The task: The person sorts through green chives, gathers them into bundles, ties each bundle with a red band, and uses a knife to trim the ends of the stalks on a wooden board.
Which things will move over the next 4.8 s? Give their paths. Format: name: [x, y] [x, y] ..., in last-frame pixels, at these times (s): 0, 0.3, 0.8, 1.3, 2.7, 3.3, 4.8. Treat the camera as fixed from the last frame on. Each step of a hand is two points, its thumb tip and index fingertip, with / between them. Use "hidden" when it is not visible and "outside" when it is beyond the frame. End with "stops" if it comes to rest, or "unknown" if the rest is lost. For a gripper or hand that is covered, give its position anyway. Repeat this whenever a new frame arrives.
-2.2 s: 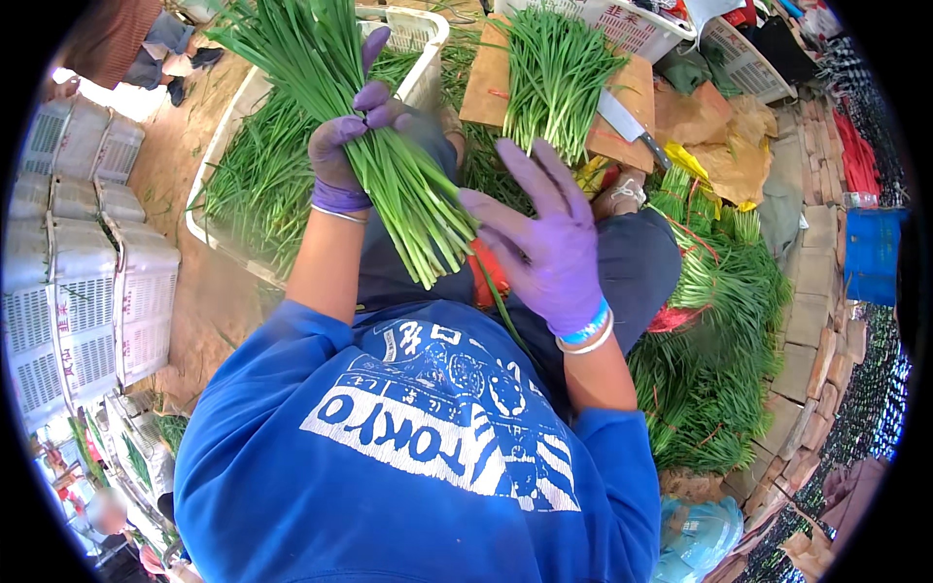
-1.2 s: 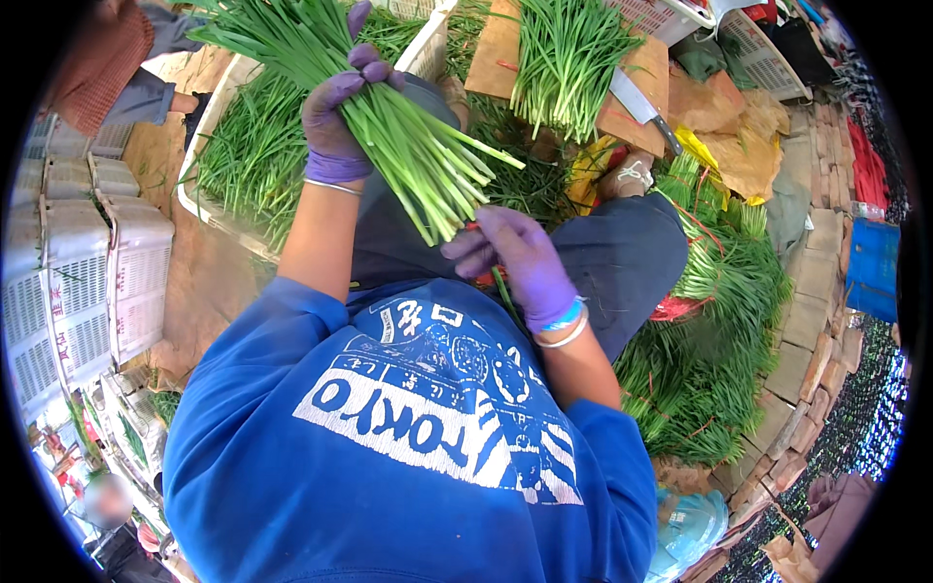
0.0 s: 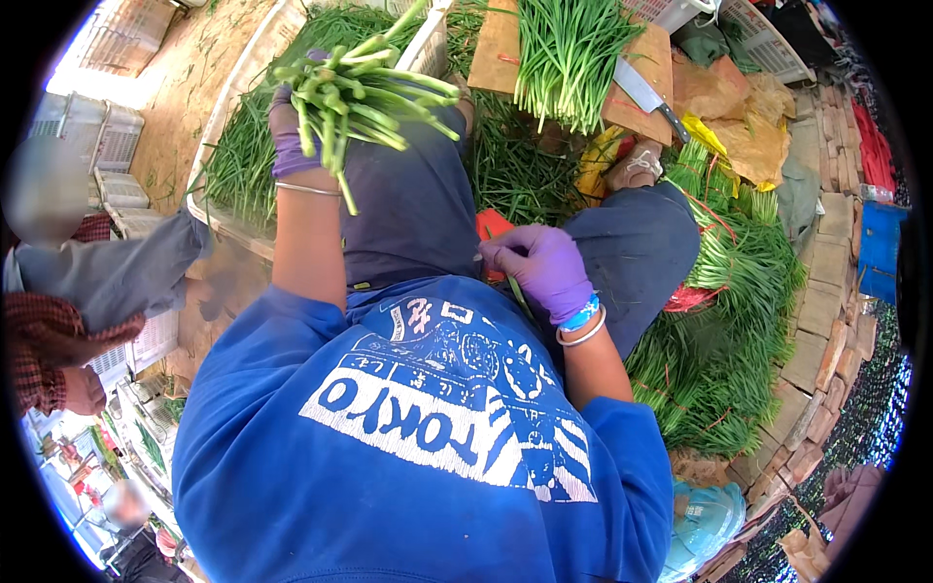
handful of green chives: [324, 90] [335, 97] [345, 101] [361, 101] [380, 54] [547, 2] [556, 34]
left hand: [289, 78]/[315, 58] [303, 65]/[320, 64] [318, 63]/[332, 55] [341, 64]/[365, 44] [442, 68]/[430, 45] [510, 37]/outside [507, 62]/outside
right hand: [497, 259]/[494, 233] [504, 179]/[505, 116] [525, 195]/[527, 162] [499, 183]/[504, 163] [600, 222]/[598, 206] [625, 218]/[611, 202] [639, 129]/[660, 76]

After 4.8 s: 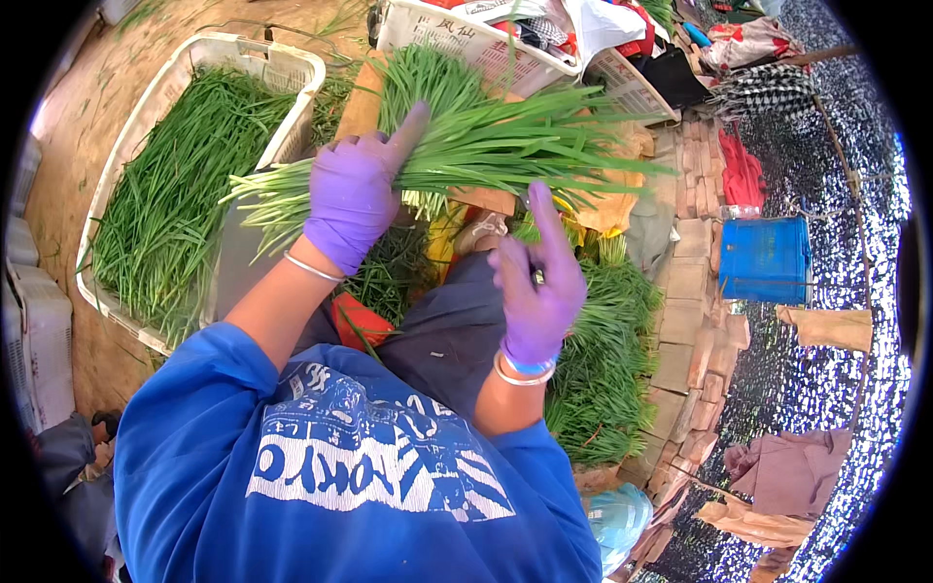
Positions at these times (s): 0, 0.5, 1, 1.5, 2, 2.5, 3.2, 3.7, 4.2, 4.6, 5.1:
handful of green chives: [430, 150] [438, 143] [362, 114] [410, 125] hidden hidden hidden hidden hidden hidden hidden
red tie band: hidden hidden hidden [466, 189] [470, 180] [463, 176] [477, 173] stops
left hand: [382, 175]/[425, 105] [400, 154]/[431, 100] [380, 113]/[387, 100] [432, 137]/[399, 95] [443, 141]/[406, 97] [339, 128]/[316, 124] [348, 149]/[347, 140] [306, 135]/[312, 128] [327, 144]/[341, 124] [311, 112]/[342, 87] [301, 152]/[304, 148]
right hand: [495, 247]/[519, 197] [542, 178]/[530, 172] [427, 276]/[428, 252] [468, 201]/[477, 205] [454, 186]/[468, 187] [454, 186]/[455, 185] [468, 175]/[465, 166] stops

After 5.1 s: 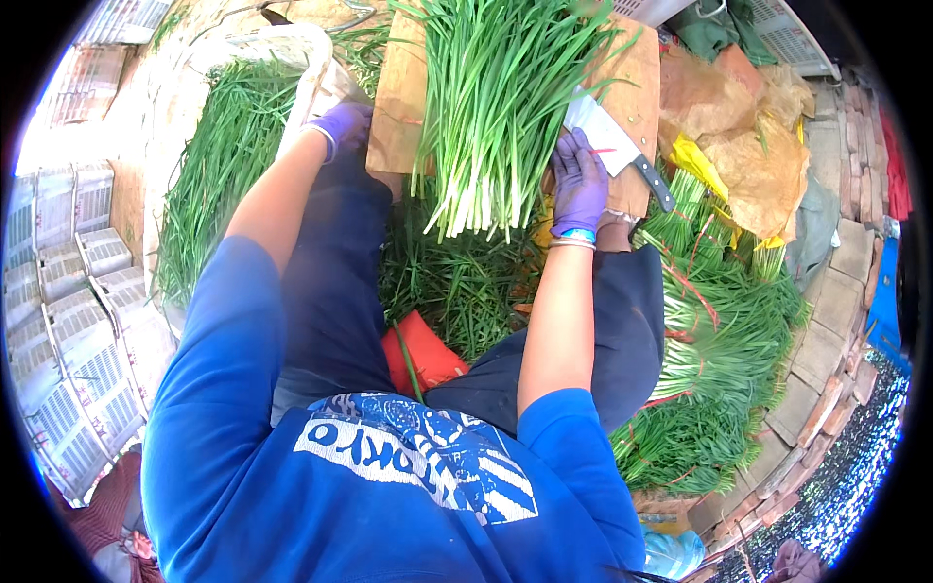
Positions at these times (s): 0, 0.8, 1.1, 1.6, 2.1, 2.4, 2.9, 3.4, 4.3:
large bundle of green chives: [496, 108] [496, 108] [496, 108] [496, 108] [496, 108] [496, 108] [496, 108] [484, 78] [483, 78]
red tie band: [599, 150] [600, 150] [603, 152] [607, 153] [604, 154] [603, 153] [598, 149] [485, 133] [446, 130]
left hand: [363, 126]/[371, 117] [257, 100]/[272, 108] [322, 85]/[341, 70] [371, 100]/[377, 90] [418, 135]/[413, 110] [413, 125]/[414, 119] [419, 137]/[419, 143] [444, 120]/[436, 121] [442, 122]/[449, 115]
right hand: [587, 152]/[579, 135] [587, 151]/[580, 134] [590, 153]/[582, 134] [592, 151]/[584, 134] [590, 153]/[582, 136] [591, 151]/[582, 135] [584, 147]/[574, 133] [485, 145]/[481, 138] [456, 134]/[467, 142]

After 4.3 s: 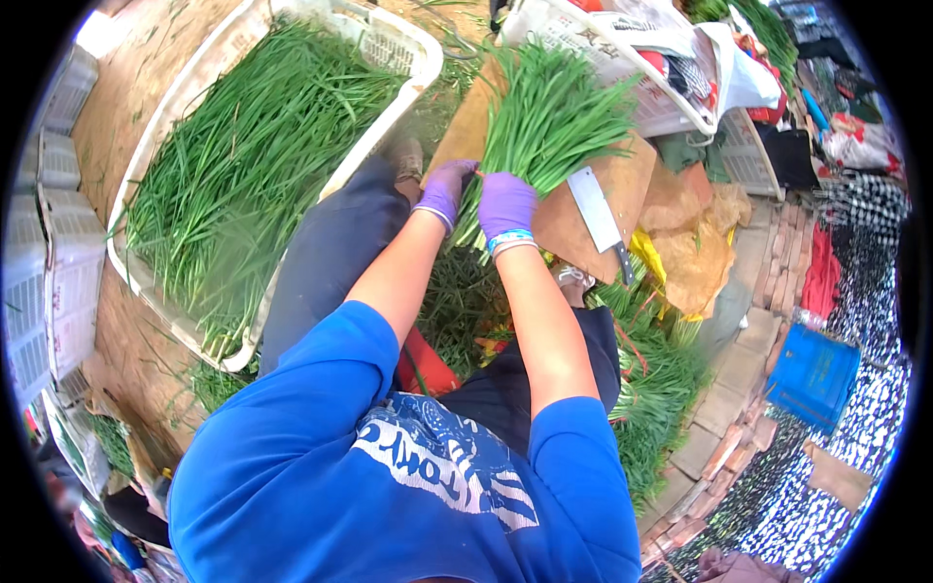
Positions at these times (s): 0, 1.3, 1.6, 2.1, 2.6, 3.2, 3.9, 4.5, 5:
large bundle of green chives: [529, 146] [531, 142] [536, 142] [530, 139] [531, 144] [537, 148] [535, 151] [500, 142] [489, 175]
red tie band: [478, 175] [487, 172] [491, 170] [488, 167] [513, 182] [532, 184] [513, 183] [483, 164] [451, 208]
left hand: [473, 166]/[479, 162] [481, 169]/[485, 164] [482, 168]/[487, 159] [486, 171]/[491, 160] [489, 171]/[492, 157] [510, 173]/[509, 163] [492, 169]/[491, 156] [458, 156]/[451, 141] [469, 220]/[443, 186]
right hand: [492, 183]/[495, 191] [499, 178]/[501, 181] [504, 180]/[506, 182] [494, 179]/[496, 181] [547, 189]/[560, 173] [581, 244]/[584, 248] [488, 186]/[568, 189] [473, 178]/[552, 166] [452, 237]/[516, 210]

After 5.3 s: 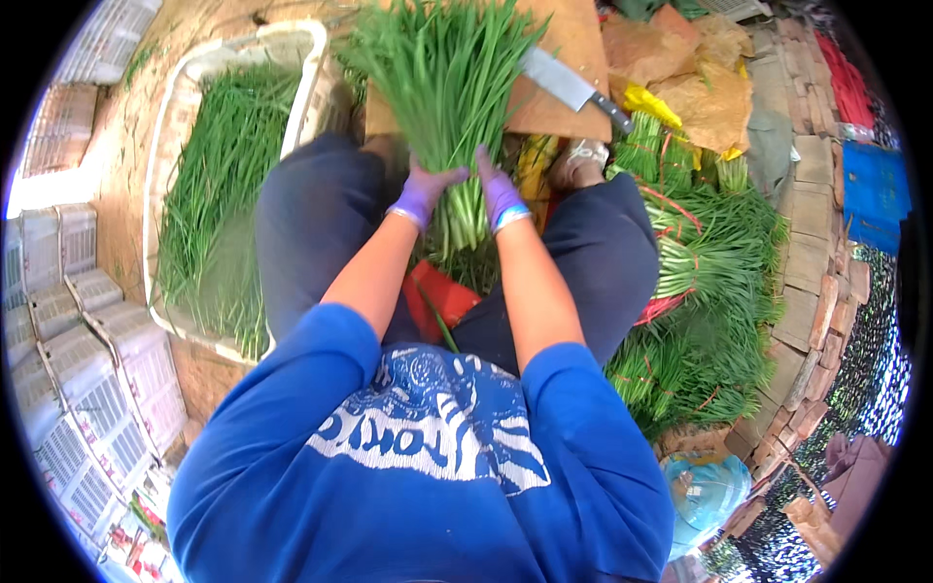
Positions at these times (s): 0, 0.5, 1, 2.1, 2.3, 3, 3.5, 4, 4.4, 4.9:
large bundle of green chives: [449, 114] outside [471, 24] [496, 54] [484, 53] [491, 58] [479, 50] [477, 56] [462, 77] [426, 60]
red tie band: hidden hidden hidden [457, 85] [452, 81] [466, 105] [451, 101] [448, 87] [452, 109] [409, 84]
left hand: [465, 171]/[437, 140] [478, 3]/outside [450, 91]/[457, 65] [466, 116]/[426, 56] [451, 93]/[426, 61] [452, 97]/[432, 83] [444, 94]/[415, 75] [441, 100]/[408, 63] [443, 109]/[412, 66] [421, 86]/[429, 89]
right hand: [478, 148]/[485, 157] outside [496, 72]/[503, 49] [463, 97]/[466, 71] [454, 91]/[449, 85] [470, 107]/[470, 119] [506, 124]/[517, 85] [448, 80]/[444, 102] [467, 123]/[471, 144] [593, 106]/[586, 99]

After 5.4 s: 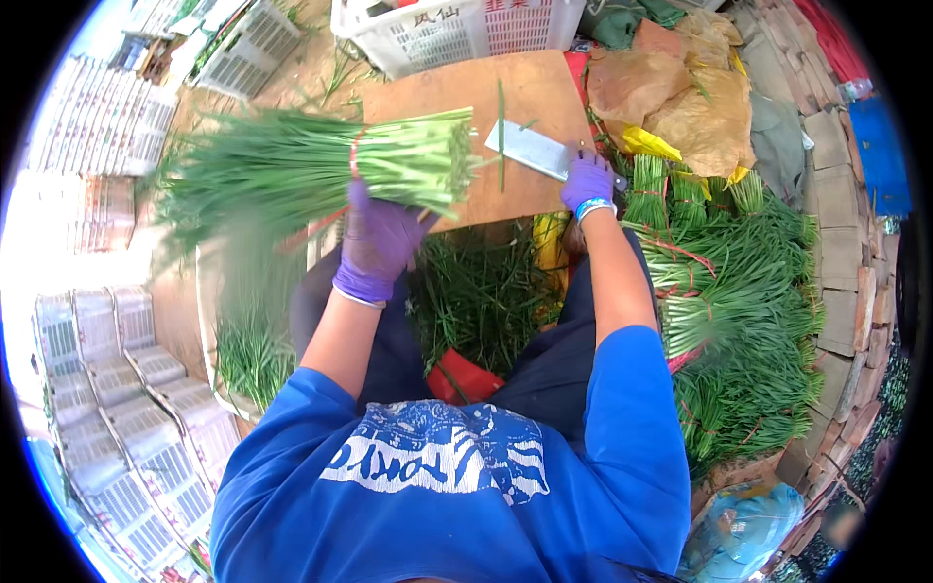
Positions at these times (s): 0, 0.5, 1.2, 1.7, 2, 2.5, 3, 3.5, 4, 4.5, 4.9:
large bundle of green chives: [324, 163] [368, 171] [399, 181] [439, 183] [453, 179] [371, 183] [376, 176] [376, 178] [379, 177] [370, 189] [370, 185]
red tie band: [354, 153] [448, 174] [430, 168] [474, 185] [478, 180] [449, 192] [483, 194] [476, 197] [475, 200] [446, 196] [452, 194]
cleaver with black handle: [542, 154] [597, 136] [486, 147] [520, 178] [518, 184] [516, 125] [483, 130] [480, 136] [496, 167] [504, 136] [509, 133]
left hand: [357, 182]/[407, 159] [466, 150]/[441, 92] [440, 130]/[463, 117] [472, 132]/[476, 132] [482, 131]/[490, 130] [465, 187]/[442, 125] [475, 167]/[463, 141] [471, 160]/[467, 144] [472, 173]/[461, 141] [450, 220]/[435, 146] [449, 220]/[446, 147]
right hand: [573, 177]/[577, 142] [589, 171]/[591, 162] [493, 184]/[494, 173] [526, 189]/[524, 177] [519, 187]/[521, 177] [525, 161]/[526, 163] [504, 161]/[506, 162] [496, 168]/[500, 170] [508, 204]/[513, 206] [502, 180]/[519, 169] [541, 194]/[541, 190]

